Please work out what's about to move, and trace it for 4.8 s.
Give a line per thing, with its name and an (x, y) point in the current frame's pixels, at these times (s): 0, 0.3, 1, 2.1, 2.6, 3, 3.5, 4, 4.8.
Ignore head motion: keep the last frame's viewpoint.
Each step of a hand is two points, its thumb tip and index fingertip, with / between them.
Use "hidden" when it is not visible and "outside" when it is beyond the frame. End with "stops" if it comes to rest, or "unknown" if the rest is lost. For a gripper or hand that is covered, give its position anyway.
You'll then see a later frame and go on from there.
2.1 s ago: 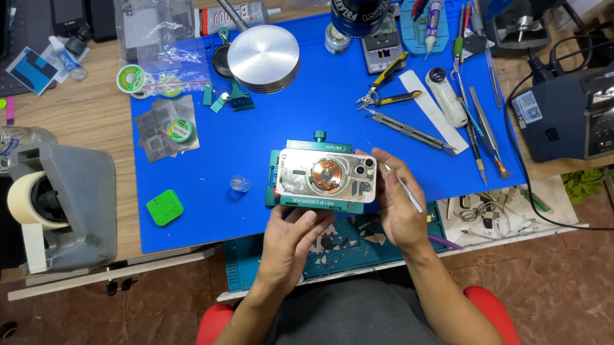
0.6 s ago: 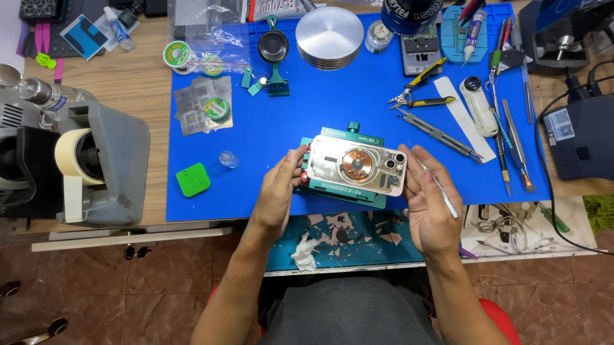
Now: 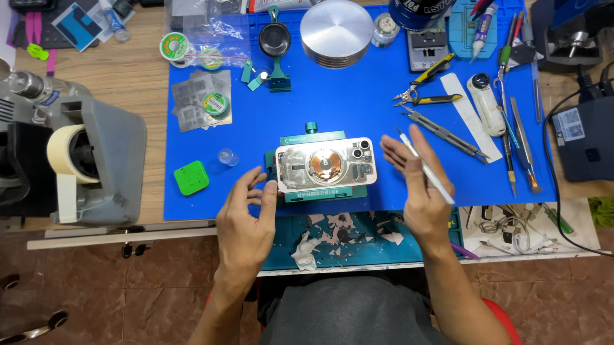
silver precision craft knife: (426, 170) (434, 210) (411, 200) (400, 204) stops
left hand: (272, 185)/(260, 169) (355, 188)/(357, 172) (361, 175)/(377, 148) (351, 165)/(371, 147) stops
right hand: (413, 159)/(409, 126) (404, 185)/(404, 178) (389, 179)/(392, 165) (379, 177)/(383, 166) stops

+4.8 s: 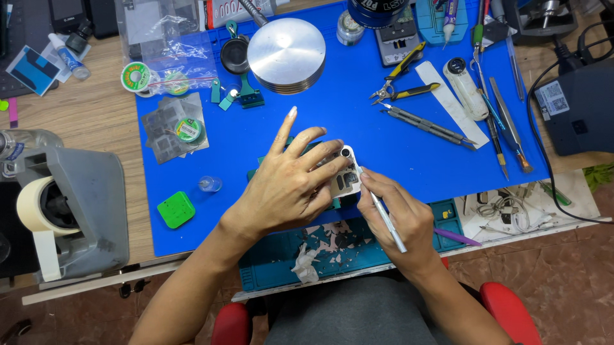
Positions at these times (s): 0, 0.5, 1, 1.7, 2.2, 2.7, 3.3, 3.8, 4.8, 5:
silver precision craft knife: (384, 215) (383, 211) (384, 211) (410, 195) (444, 203) (451, 210) (408, 177) (384, 139) (394, 250) (387, 245)
left hand: (332, 182)/(350, 162) (331, 182)/(349, 162) (329, 181)/(351, 161) (347, 155)/(346, 150) (363, 149)/(354, 157) (358, 143)/(345, 139) (355, 257)/(377, 245) (360, 283)/(363, 269) (330, 268)/(336, 258) (326, 266)/(332, 257)
right hand: (362, 190)/(362, 178) (361, 188)/(362, 177) (362, 185)/(364, 173) (387, 177)/(391, 162) (422, 181)/(425, 168) (431, 188)/(431, 175) (379, 167)/(372, 156) (354, 158)/(352, 142) (372, 228)/(373, 209) (369, 223)/(366, 208)

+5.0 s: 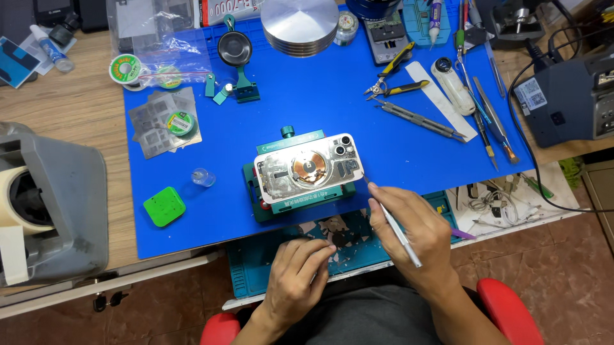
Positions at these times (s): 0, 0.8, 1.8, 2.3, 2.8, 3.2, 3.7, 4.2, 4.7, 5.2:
left hand: (327, 258)/(333, 247) (357, 219)/(364, 187) stops
right hand: (373, 204)/(370, 188) (375, 206)/(369, 187) (373, 196)/(367, 176) (372, 204)/(367, 183) (372, 205)/(368, 184) (373, 207)/(369, 186) (371, 203)/(367, 182) stops

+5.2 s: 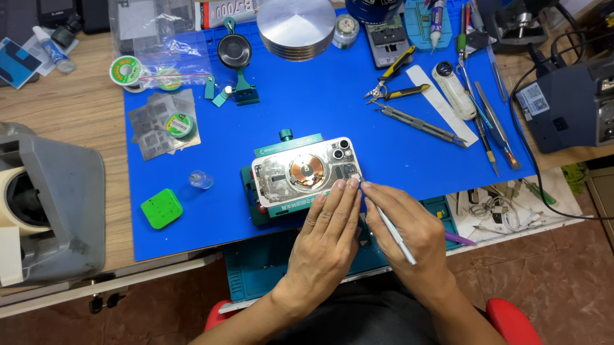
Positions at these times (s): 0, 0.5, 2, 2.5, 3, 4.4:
silver precision craft knife: (390, 226) (388, 226) (392, 225) (384, 170) (428, 195) (384, 154)
left hand: (350, 223)/(362, 193) (350, 223)/(362, 193) (351, 222)/(362, 193) (356, 241)/(362, 225) (371, 207)/(364, 172) (326, 160)/(321, 175)
right hand: (369, 206)/(364, 186) (369, 206)/(363, 185) (371, 204)/(364, 183) (355, 173)/(355, 168) (404, 195)/(399, 179) (382, 150)/(351, 156)

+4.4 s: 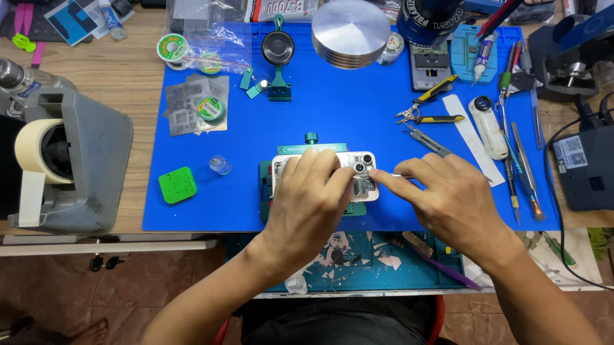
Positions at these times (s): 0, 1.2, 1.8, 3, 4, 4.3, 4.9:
silver precision craft knife: (408, 176) (431, 179) (418, 183) (417, 187) (413, 191) stops
left hand: (349, 171)/(340, 184) (359, 167)/(350, 175) (351, 257)/(325, 264) (361, 227)/(370, 221) (373, 221)/(366, 191) (371, 221)/(366, 190) (369, 220)/(365, 189)
right hand: (406, 172)/(374, 171) (444, 179)/(404, 168) (411, 184)/(387, 178) (411, 182)/(384, 178) (409, 190)/(381, 182) stops

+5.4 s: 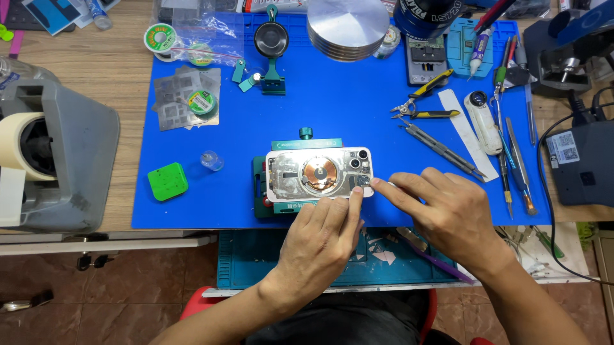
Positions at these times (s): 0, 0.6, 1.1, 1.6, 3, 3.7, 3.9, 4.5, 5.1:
silver precision craft knife: (406, 188) (404, 190) (402, 190) (400, 190) (392, 194) (394, 195) (393, 194) (396, 192) (412, 175)
left hand: (360, 213)/(360, 185) (358, 212)/(360, 185) (357, 211)/(360, 185) (360, 214)/(360, 186) (348, 213)/(361, 185) stops
right hand: (403, 187)/(375, 179) (401, 187)/(374, 179) (399, 186)/(374, 178) (395, 186)/(372, 178) (399, 198)/(364, 174) (385, 195)/(368, 172) (383, 193)/(369, 169) (384, 189)/(371, 166) (401, 170)/(392, 142)

